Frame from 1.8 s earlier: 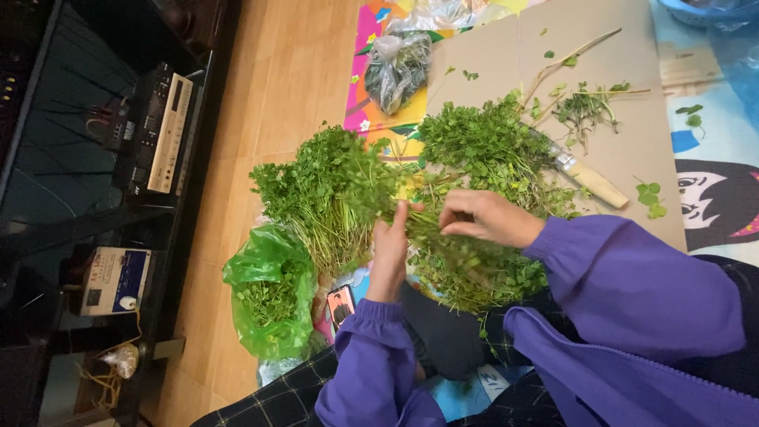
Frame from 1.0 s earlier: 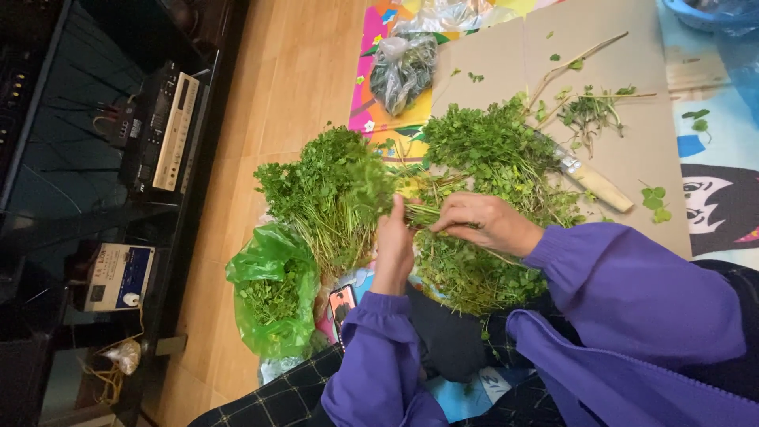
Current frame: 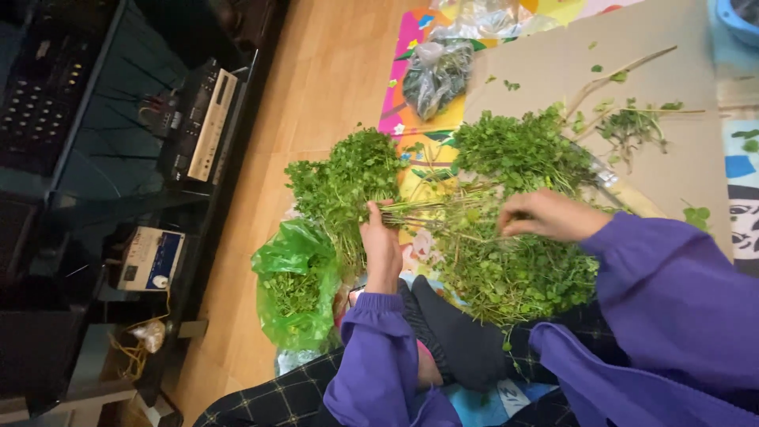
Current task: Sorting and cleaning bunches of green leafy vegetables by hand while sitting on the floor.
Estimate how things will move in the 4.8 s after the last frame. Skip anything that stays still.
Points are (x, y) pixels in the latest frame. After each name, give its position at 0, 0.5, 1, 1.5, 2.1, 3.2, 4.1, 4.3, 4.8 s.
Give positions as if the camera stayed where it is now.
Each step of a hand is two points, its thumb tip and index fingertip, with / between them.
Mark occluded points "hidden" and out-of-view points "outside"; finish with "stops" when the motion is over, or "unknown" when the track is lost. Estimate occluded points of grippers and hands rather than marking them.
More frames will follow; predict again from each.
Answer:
small bunch of cilantro: (382, 211) (423, 213) (378, 216) (405, 213) (437, 214) (407, 212) (400, 209) (407, 211) (354, 212)
left hand: (370, 201)/(389, 202) (413, 200)/(429, 215) (364, 207)/(376, 221) (399, 206)/(417, 212) (426, 199)/(422, 206) (411, 200)/(433, 196) (392, 201)/(415, 190) (406, 199)/(432, 191) (345, 203)/(365, 200)
right hand: (503, 233)/(505, 229) (468, 231)/(458, 223) (499, 252)/(496, 250) (481, 186)/(463, 187) (463, 236)/(449, 227) (460, 226)/(456, 216) (468, 221)/(450, 200) (461, 227)/(448, 221) (488, 231)/(484, 221)

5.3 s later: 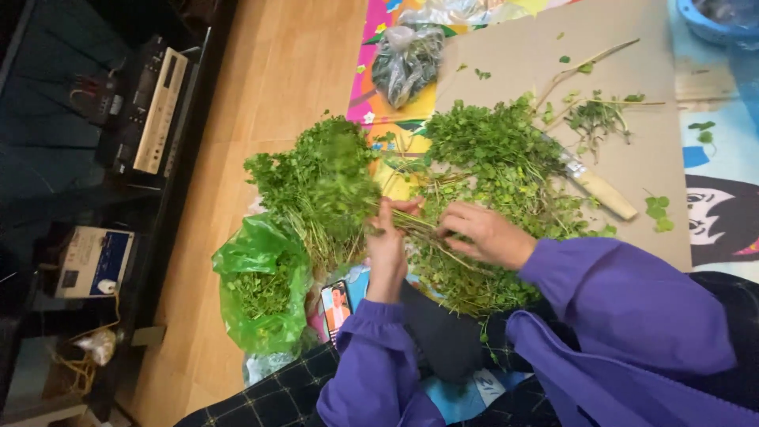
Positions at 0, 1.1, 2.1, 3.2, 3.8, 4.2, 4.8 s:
small bunch of cilantro: (382, 213) (349, 216) (381, 217) (422, 205) (425, 210) (424, 212) (399, 216)
left hand: (381, 200)/(406, 209) (345, 203)/(370, 204) (377, 203)/(403, 206) (429, 208)/(425, 199) (422, 207)/(432, 199) (419, 212)/(433, 205) (396, 212)/(399, 212)
right hand: (449, 239)/(443, 232) (489, 249)/(490, 240) (461, 231)/(456, 219) (461, 249)/(452, 231) (465, 217)/(462, 216) (461, 232)/(463, 237) (468, 226)/(471, 226)

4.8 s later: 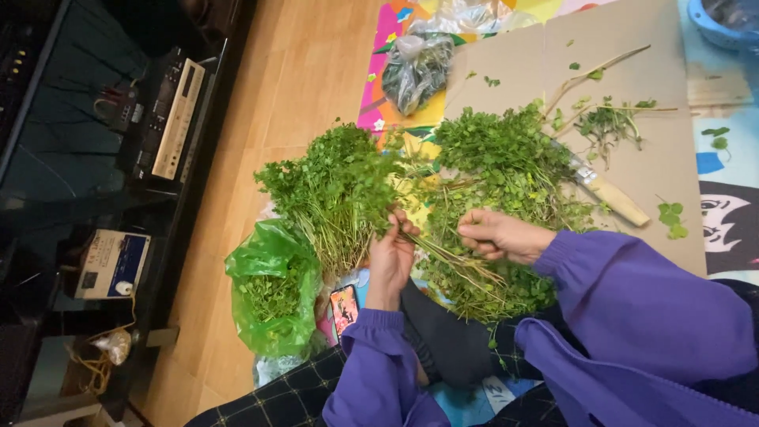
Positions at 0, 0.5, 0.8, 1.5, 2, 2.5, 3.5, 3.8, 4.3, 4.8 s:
small bunch of cilantro: (394, 221) (372, 228) (390, 224) (399, 245) (435, 239) (373, 218) (300, 203) (300, 203) hidden hidden
left hand: (390, 216)/(393, 217) (361, 222)/(362, 228) (373, 217)/(375, 222) (393, 228)/(401, 226) (426, 229)/(431, 228) (372, 212)/(367, 208) (299, 227)/(262, 219) (456, 210)/(460, 189) (496, 198)/(485, 188) (502, 169)/(488, 175)
right hand: (462, 229)/(465, 230) (465, 239)/(458, 229) (436, 248)/(423, 246) (453, 247)/(446, 247) (468, 212)/(470, 205) (442, 275)/(437, 273) (555, 184)/(559, 175) (553, 180)/(561, 169) (532, 178)/(541, 175) (521, 161)/(543, 157)

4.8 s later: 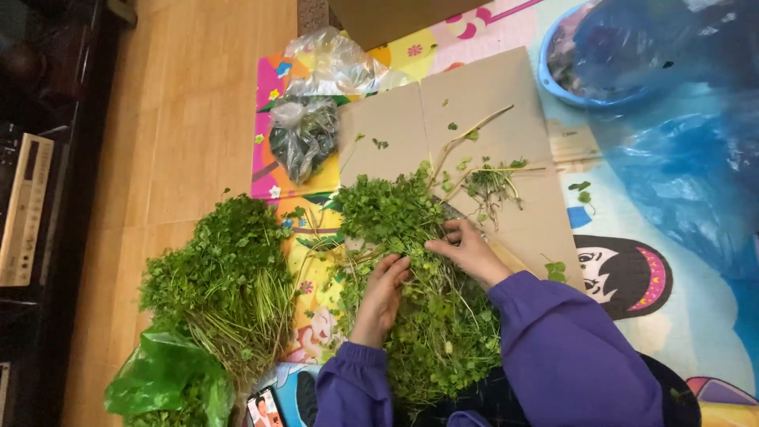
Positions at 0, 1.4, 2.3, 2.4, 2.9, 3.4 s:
large leafy bunch of cilantro: (406, 225) (453, 165) (390, 256) (389, 258) (396, 251) (397, 256)
left hand: (407, 258)/(396, 256) (421, 330)/(419, 310) (377, 242)/(380, 247) (378, 245)/(382, 250) (416, 246)/(412, 246) (413, 263)/(399, 272)
right hand: (425, 243)/(446, 229) (470, 227)/(486, 200) (436, 258)/(425, 235) (438, 247)/(430, 226) (432, 250)/(424, 226) (437, 245)/(431, 226)

